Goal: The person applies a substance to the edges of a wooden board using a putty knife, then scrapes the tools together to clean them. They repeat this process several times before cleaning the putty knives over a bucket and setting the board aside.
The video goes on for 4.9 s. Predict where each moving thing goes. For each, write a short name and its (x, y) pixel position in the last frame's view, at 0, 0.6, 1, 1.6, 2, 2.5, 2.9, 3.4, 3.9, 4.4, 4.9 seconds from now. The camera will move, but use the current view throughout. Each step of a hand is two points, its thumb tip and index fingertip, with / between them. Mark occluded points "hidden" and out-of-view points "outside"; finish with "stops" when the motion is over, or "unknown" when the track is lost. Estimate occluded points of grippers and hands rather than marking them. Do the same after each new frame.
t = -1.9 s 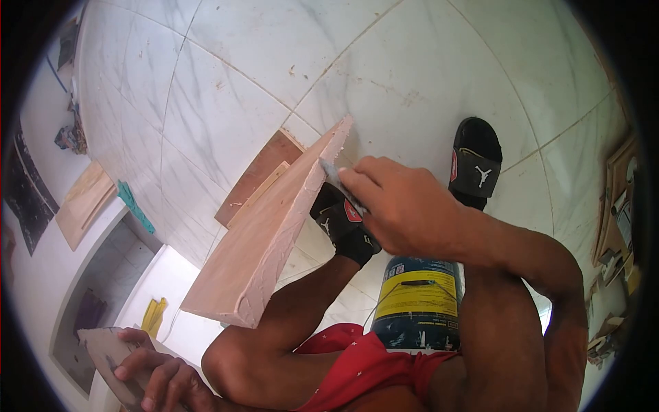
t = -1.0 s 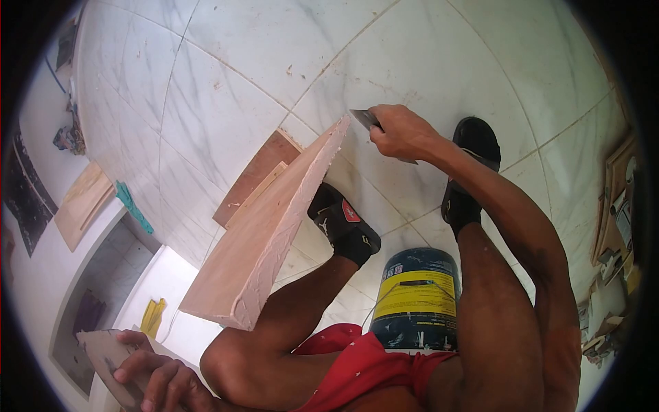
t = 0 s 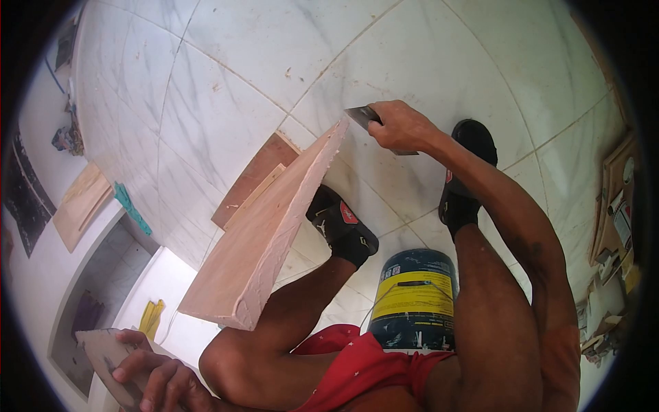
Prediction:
dark metal scraper blade: (364, 116) (364, 117) (359, 121) (358, 127) (358, 147) (359, 116) (357, 132) (351, 157) (350, 187) (359, 124) (358, 145)
wide putty-covered scraper blade: (110, 364) (105, 360) (102, 356) (100, 352) (101, 353) (98, 352) (98, 351) (99, 352) (96, 349) stops
left hand: (123, 386)/(117, 334) (119, 382)/(115, 330) (117, 379)/(111, 328) (112, 374)/(110, 324) (113, 379)/(110, 326) (112, 377)/(108, 325) (111, 374)/(108, 322) (112, 375)/(109, 324) (109, 375)/(107, 321) stops
right hand: (374, 126)/(376, 126) (372, 126)/(371, 124) (368, 128)/(368, 125) (367, 137)/(364, 131) (368, 156)/(358, 143) (370, 126)/(367, 121) (367, 140)/(356, 130) (364, 167)/(350, 150) (373, 191)/(350, 169) (369, 135)/(364, 127) (368, 152)/(360, 141)

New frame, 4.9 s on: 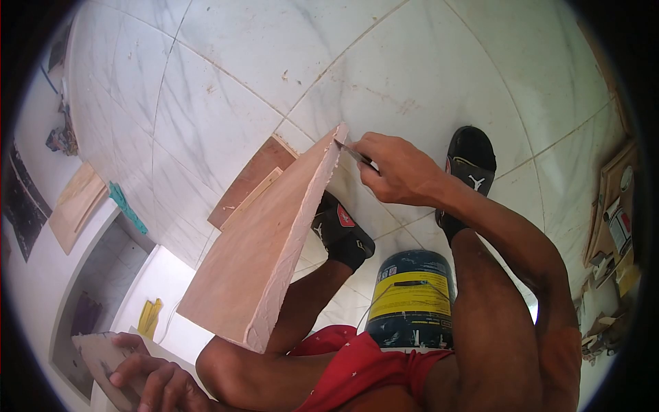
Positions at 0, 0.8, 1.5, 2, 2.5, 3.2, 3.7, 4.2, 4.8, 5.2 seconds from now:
dark metal scraper blade: (357, 156) (357, 148) (356, 149) (339, 201) (317, 277) (361, 174) (347, 245) (303, 352) (308, 305) (303, 353)
wide putty-covered scraper blade: (106, 367) (106, 368) (108, 370) (111, 374) (115, 379) (128, 392) (136, 397) (142, 402) stops
left hand: (120, 391)/(114, 340) (121, 392)/(115, 341) (122, 394)/(115, 343) (125, 396)/(116, 343) (127, 399)/(117, 347) (132, 401)/(124, 348) (139, 409)/(131, 352) stops
right hand: (368, 163)/(360, 151) (367, 157)/(357, 146) (365, 158)/(353, 144) (361, 221)/(340, 186) (347, 308)/(325, 254) (369, 190)/(359, 168) (344, 262)/(335, 219) (359, 357)/(305, 326) (354, 328)/(311, 288) (360, 359)/(313, 331)

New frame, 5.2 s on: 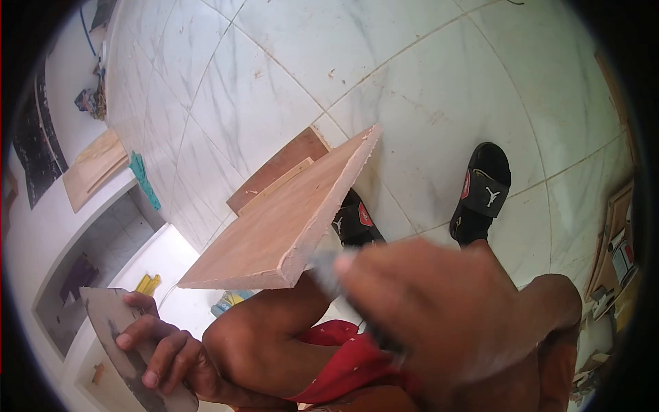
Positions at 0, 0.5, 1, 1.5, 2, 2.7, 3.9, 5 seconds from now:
dark metal scraper blade: (338, 286) (373, 147) (372, 180) (376, 185) (438, 172) outside (390, 339) (382, 159)
wide putty-covered scraper blade: (125, 348) (124, 345) (125, 344) (125, 343) (135, 352) outside outside (151, 309)
right hand: (391, 304)/(357, 253) (398, 168)/(379, 146) (404, 201)/(377, 170) (409, 203)/(383, 174) (445, 158)/(444, 160) unknown

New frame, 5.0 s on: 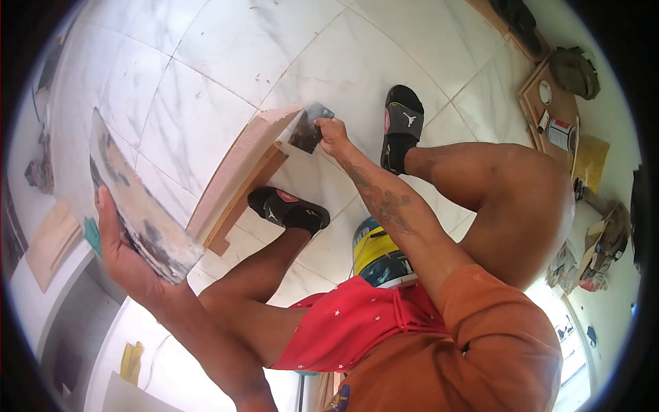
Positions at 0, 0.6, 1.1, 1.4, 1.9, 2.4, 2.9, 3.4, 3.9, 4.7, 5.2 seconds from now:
dark metal scraper blade: (310, 128) (310, 127) (305, 127) (312, 121) (312, 129) (304, 129) (304, 131) (302, 134) (299, 142) (317, 181) (247, 409)
wide putty-covered scraper blade: (139, 206) (146, 208) (161, 213) (160, 225) (159, 228) (159, 253) (155, 266) (157, 252) (157, 258) (166, 267) (189, 280)
left hand: (97, 191)/(111, 172) (104, 200)/(113, 178) (92, 220)/(104, 189) (88, 232)/(99, 198) (91, 234)/(96, 207) (91, 256)/(90, 222) (94, 276)/(92, 243) (110, 264)/(109, 242) (120, 280)/(114, 243) (128, 284)/(123, 249) (151, 294)/(145, 249)
right hand: (313, 119)/(315, 116) (314, 117)/(315, 114) (311, 118)/(311, 112) (312, 118)/(312, 112) (311, 119)/(312, 112) (311, 120)/(311, 110) (311, 122)/(309, 110) (311, 124)/(306, 107) (310, 135)/(301, 110) (356, 190)/(320, 123) (321, 385)/outside

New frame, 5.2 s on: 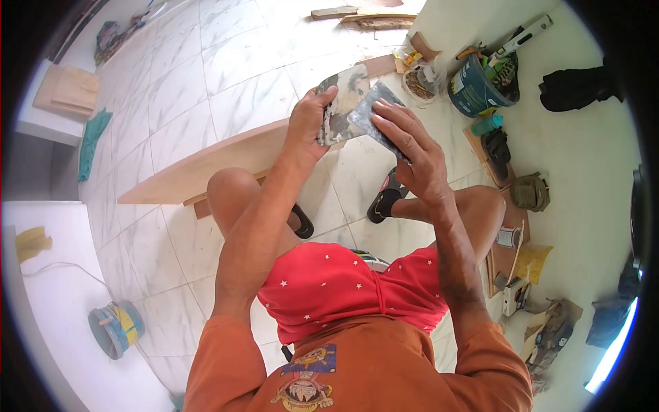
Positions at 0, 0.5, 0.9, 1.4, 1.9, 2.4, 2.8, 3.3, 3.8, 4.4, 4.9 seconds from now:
dark metal scraper blade: (376, 118) (419, 136) (403, 146) (361, 171) (356, 156) (353, 149) (353, 152) (358, 141) (395, 73) (368, 71) (362, 128)
wide putty-covered scraper blade: (341, 104) (334, 100) (317, 97) (315, 82) (302, 85) (302, 87) (311, 84) (307, 89) (335, 85) (275, 67) (253, 56)
left hand: (333, 87)/(338, 82) (323, 78)/(325, 72) (303, 76)/(308, 74) (314, 62)/(316, 64) (304, 66)/(306, 65) (305, 66)/(304, 64) (311, 65)/(313, 66) (308, 67)/(307, 65) (326, 64)/(327, 67) (270, 49)/(274, 49) (250, 52)/(254, 56)
right hand: (398, 145)/(378, 116) (427, 143)/(419, 132) (412, 142)/(406, 141) (364, 168)/(361, 165) (360, 157)/(357, 155) (358, 155)/(353, 154) (358, 157)/(353, 155) (364, 146)/(359, 146) (403, 82)/(398, 70) (384, 77)/(370, 69) (373, 130)/(365, 128)

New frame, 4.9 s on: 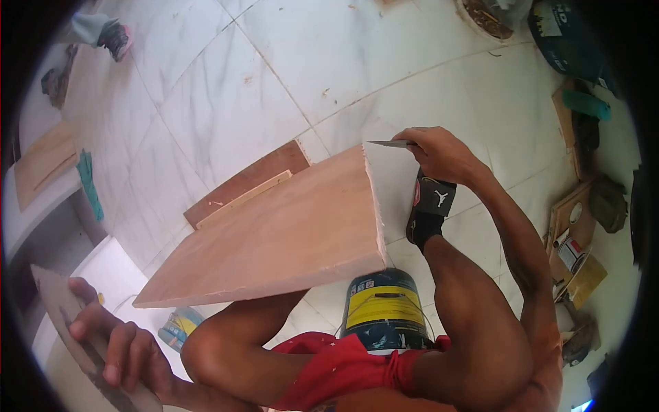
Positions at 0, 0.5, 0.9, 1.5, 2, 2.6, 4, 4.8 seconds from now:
dark metal scraper blade: (392, 143) (398, 133) (391, 125) (383, 127) (389, 127) (394, 141) (394, 156) (395, 159)
wide putty-covered scraper blade: (82, 340) (80, 330) (77, 330) (78, 317) (81, 321) (74, 310) (75, 313) (78, 315)
left hand: (78, 353)/(76, 280) (70, 349)/(75, 266) (76, 348)/(85, 265) (72, 335)/(86, 255) (72, 331)/(90, 253) (72, 330)/(86, 251) (75, 335)/(85, 253) (75, 332)/(91, 251)
right hand: (416, 149)/(399, 141) (410, 130)/(401, 126) (389, 119)/(378, 117) (374, 121)/(362, 120) (382, 121)/(369, 118) (385, 132)/(384, 137) (383, 145)/(378, 152) (383, 149)/(378, 156)

